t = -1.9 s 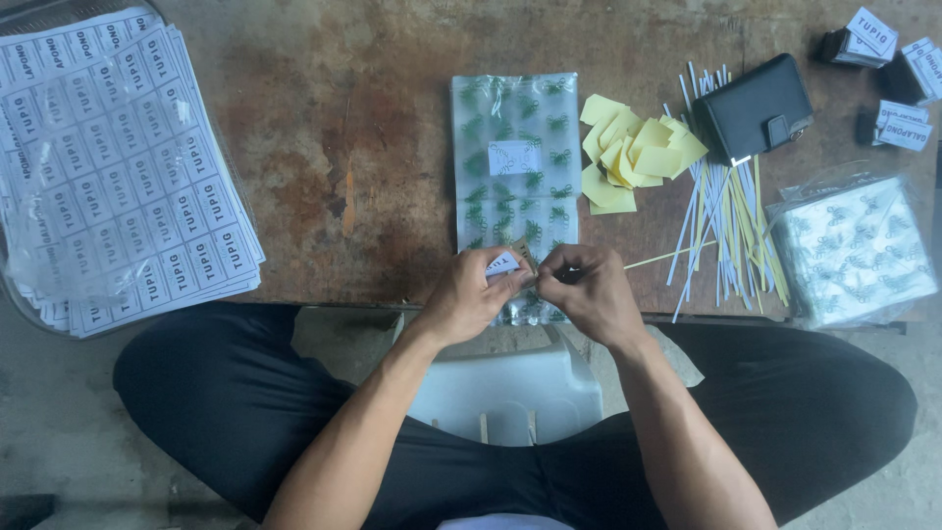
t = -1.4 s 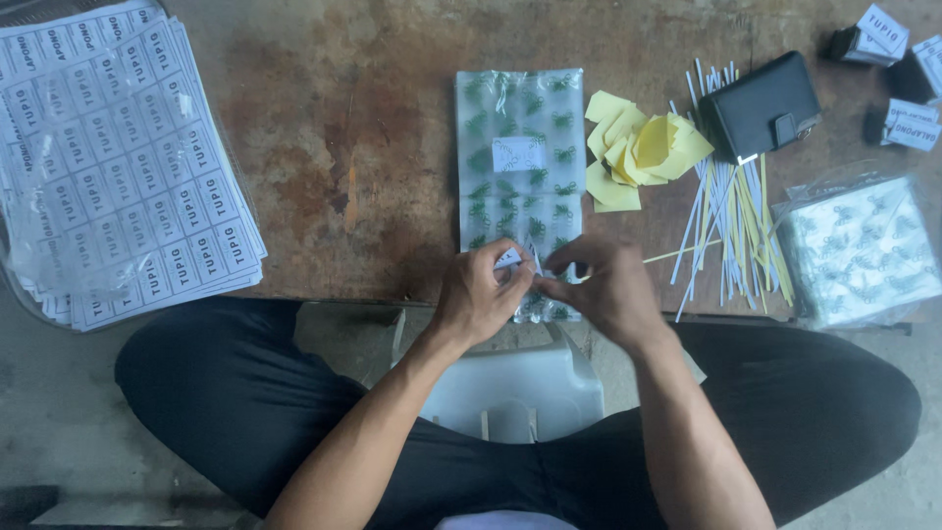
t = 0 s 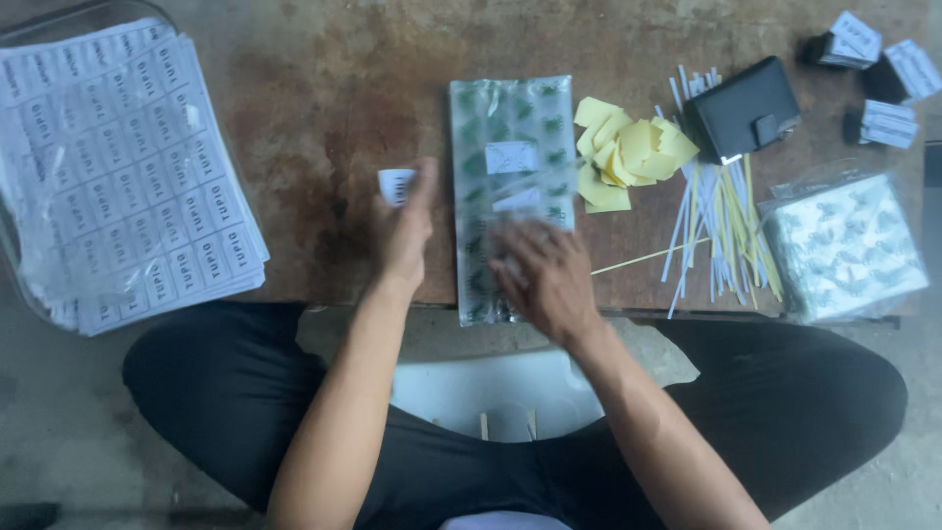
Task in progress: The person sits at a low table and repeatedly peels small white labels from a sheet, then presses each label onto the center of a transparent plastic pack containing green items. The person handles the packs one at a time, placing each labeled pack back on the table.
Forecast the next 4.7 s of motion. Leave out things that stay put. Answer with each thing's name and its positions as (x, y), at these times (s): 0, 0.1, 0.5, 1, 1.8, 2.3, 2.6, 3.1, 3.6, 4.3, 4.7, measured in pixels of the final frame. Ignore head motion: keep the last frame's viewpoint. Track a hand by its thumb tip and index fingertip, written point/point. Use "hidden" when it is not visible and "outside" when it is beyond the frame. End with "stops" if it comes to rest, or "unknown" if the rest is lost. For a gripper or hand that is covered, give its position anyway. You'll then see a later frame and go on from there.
white TUPIG label: hidden hidden (498, 234) (505, 273) (525, 271) (528, 237) (535, 246) (528, 271) (518, 255) (515, 248) (515, 248)
white TUPIG label: (396, 185) (376, 200) (462, 249) (475, 255) hidden hidden hidden hidden hidden hidden hidden
yellow backing paper: hidden hidden hidden hidden hidden hidden (564, 237) (643, 151) (643, 151) hidden hidden
left hand: (427, 176)/(436, 171) (397, 176)/(418, 166) (498, 243)/(512, 236) (499, 246)/(518, 242) (536, 273)/(542, 253) (530, 263)/(523, 256) (513, 249)/(510, 254) (535, 275)/(527, 277) (508, 255)/(493, 262) (481, 276)/(476, 269) (488, 265)/(485, 258)
right hand: (496, 267)/(503, 243) (513, 243)/(528, 189) (534, 257)/(533, 239) (524, 275)/(518, 265) (547, 266)/(545, 260) (543, 262)/(543, 271) (584, 241)/(584, 238) (538, 283)/(541, 270) (537, 257)/(547, 253) (547, 232)/(569, 183) (559, 261)/(569, 241)

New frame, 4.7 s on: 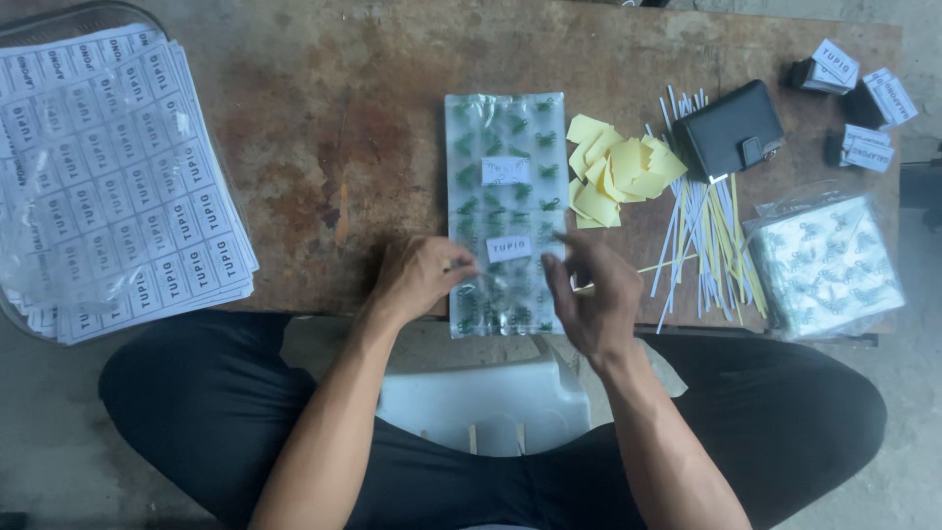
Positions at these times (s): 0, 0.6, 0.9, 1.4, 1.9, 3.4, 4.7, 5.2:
white TUPIG label: hidden (472, 265) (508, 268) (521, 256) (486, 240) (509, 262) (524, 258) (513, 262)
left hand: (482, 269)/(479, 262) (446, 232)/(492, 201) (499, 249)/(526, 242) (516, 264)/(512, 256) (504, 253)/(507, 254) (529, 270)/(533, 268) (519, 265)/(516, 271) (502, 263)/(484, 260)
right hand: (552, 265)/(562, 245) (507, 280)/(507, 259) (522, 272)/(523, 266) (540, 251)/(544, 231) (526, 268)/(520, 262) (541, 276)/(543, 279) (559, 286)/(567, 275) (531, 266)/(538, 264)

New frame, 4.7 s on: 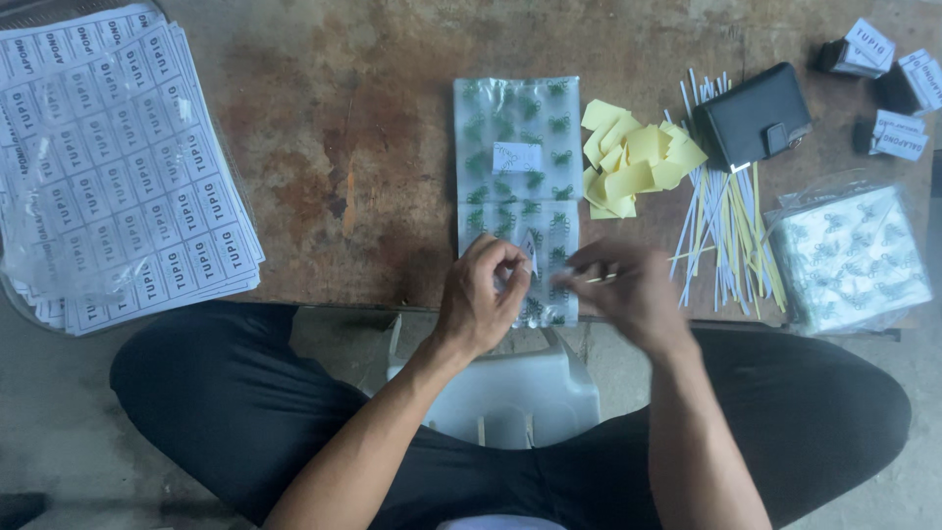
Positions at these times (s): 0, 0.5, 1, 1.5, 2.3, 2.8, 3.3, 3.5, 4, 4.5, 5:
stack of clear plastic bags with green print: (517, 202) (517, 202) (517, 202) (512, 218) (506, 220) (506, 220) (506, 220) (516, 239) stops
white TUPIG label: (530, 256) (519, 259) (512, 254) (516, 192) stops
small stack of white labels: hidden hidden hidden hidden (888, 52) outside (628, 349) (591, 348) (615, 321) (514, 316) (491, 314)
left hand: (525, 264)/(521, 269) (507, 261)/(488, 257) (501, 266)/(484, 259) (472, 222)/(467, 222) (462, 324)/(463, 296) (468, 260)/(466, 259) (520, 358)/(520, 332) (536, 329)/(540, 310) (552, 306)/(550, 263) (497, 300)/(524, 279) (521, 311)/(522, 295)
right hand: (566, 285)/(574, 273) (537, 264)/(544, 261) (532, 251)/(559, 232) (630, 266)/(653, 234) (873, 73)/(896, 6) (925, 104)/outside (630, 394)/(622, 334) (581, 375)/(587, 318) (605, 347)/(612, 300) (520, 356)/(536, 307) (536, 327)/(542, 318)

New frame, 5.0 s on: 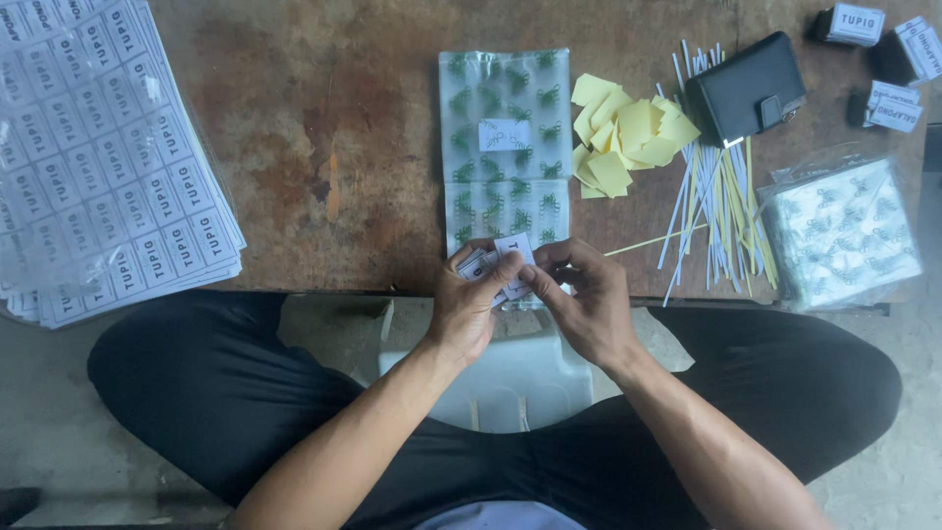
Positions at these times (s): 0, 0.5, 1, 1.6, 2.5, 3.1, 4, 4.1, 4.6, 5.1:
stack of clear plastic bags with green print: (506, 178) (506, 178) (506, 178) (506, 178) (506, 178) (506, 178) (506, 178) (506, 178) (512, 206) (507, 189)
small stack of white labels: (480, 265) (478, 269) (473, 266) (496, 286) (500, 279) (499, 274) (445, 216) (439, 210) (407, 176) (448, 232)
white TUPIG label: (514, 258) (527, 256) (503, 256) (524, 273) (528, 248) (526, 271) (499, 238) (499, 238) (505, 147) (505, 147)
left hand: (511, 260)/(512, 246) (497, 251)/(520, 252) (514, 262)/(518, 263) (537, 279)/(536, 279) (532, 266)/(525, 268) (524, 263)/(520, 266) (487, 251)/(475, 240) (471, 276)/(467, 252) (450, 172)/(447, 168) (472, 229)/(480, 210)
right hand: (526, 275)/(532, 268) (544, 259)/(540, 266) (540, 275)/(530, 267) (545, 275)/(542, 268) (547, 280)/(552, 281) (530, 282)/(537, 263) (524, 228)/(545, 223) (530, 220)/(550, 213) (491, 288)/(500, 276) (535, 252)/(534, 232)

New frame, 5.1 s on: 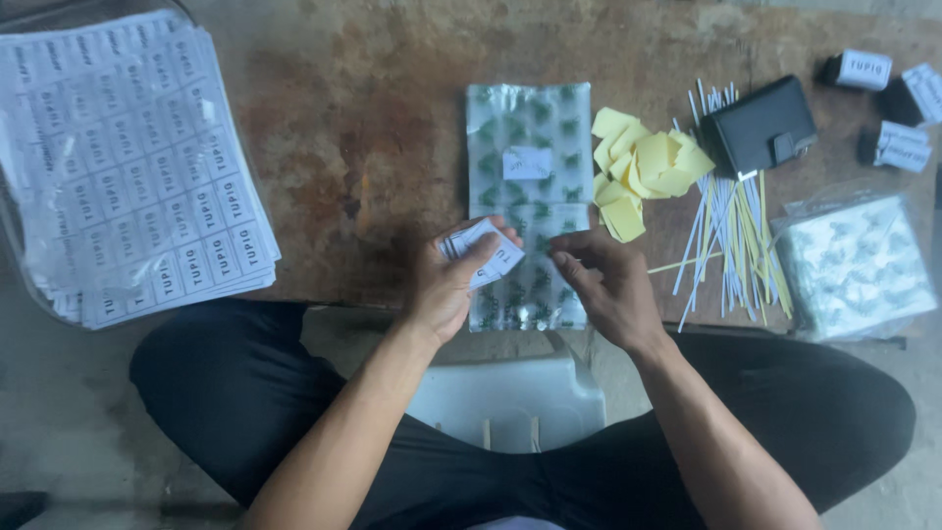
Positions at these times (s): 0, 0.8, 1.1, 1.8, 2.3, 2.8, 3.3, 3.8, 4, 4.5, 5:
small stack of white labels: (468, 244) (497, 263) (498, 268) (512, 294) (494, 275) (494, 261) (504, 273) (489, 260) (491, 256) (461, 278) (404, 203)
white TUPIG label: (496, 256) (532, 264) (527, 265) (538, 287) (533, 266) (541, 246) (521, 250) (522, 254) (519, 253) (517, 168) (517, 168)
yellow backing paper: hidden hidden hidden hidden hidden (652, 201) (640, 179) (640, 179) (640, 179) (640, 179) hidden
left hand: (492, 242)/(498, 224) (533, 267)/(534, 262) (530, 272)/(530, 263) (542, 294)/(539, 289) (532, 272)/(518, 262) (517, 256)/(514, 260) (526, 268)/(520, 271) (511, 255)/(494, 254) (508, 254)/(492, 253) (478, 285)/(476, 274) (440, 187)/(442, 186)
right hand: (551, 264)/(550, 246) (548, 263)/(544, 267) (549, 283)/(543, 279) (549, 287)/(547, 278) (554, 281)/(556, 282) (637, 208)/(632, 208) (536, 290)/(540, 268) (539, 258)/(546, 256) (537, 255)/(547, 251) (540, 243)/(557, 234) (531, 241)/(539, 201)

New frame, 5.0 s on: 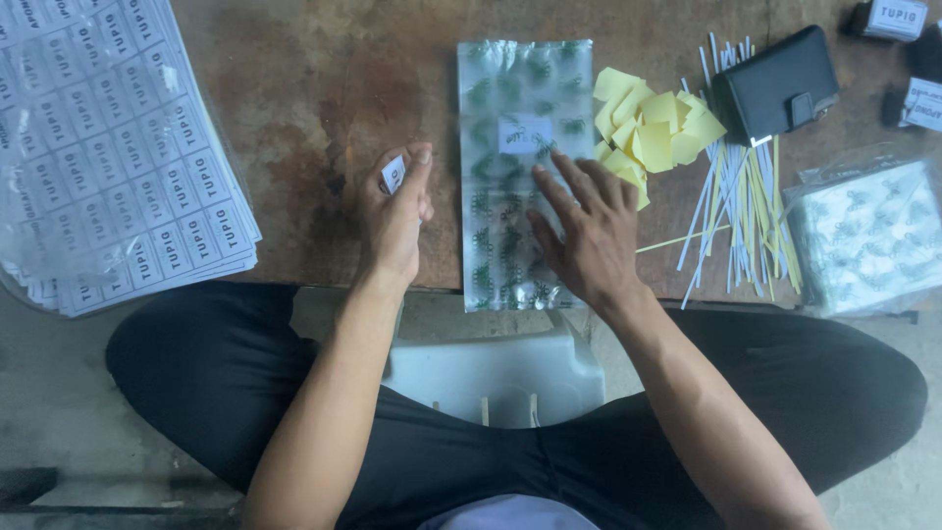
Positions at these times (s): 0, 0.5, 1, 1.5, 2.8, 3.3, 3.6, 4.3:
small stack of white labels: (393, 174) (455, 175) (468, 174) (472, 216) (482, 235) (481, 244) (486, 251) (501, 262)
white TUPIG label: hidden hidden hidden hidden (519, 222) (522, 239) (521, 247) (529, 255)
left hand: (431, 155)/(434, 154) (472, 163)/(471, 154) (478, 161)/(477, 164) (480, 196)/(484, 192) (525, 248)/(529, 237) (522, 244)/(525, 233) (529, 250)/(527, 246) (533, 258)/(523, 257)
right hand: (530, 215)/(539, 171) (531, 220)/(537, 174) (525, 229)/(529, 187) (572, 185)/(615, 131) (548, 243)/(546, 211) (549, 252)/(541, 246) (542, 256)/(544, 245) (540, 258)/(542, 244)

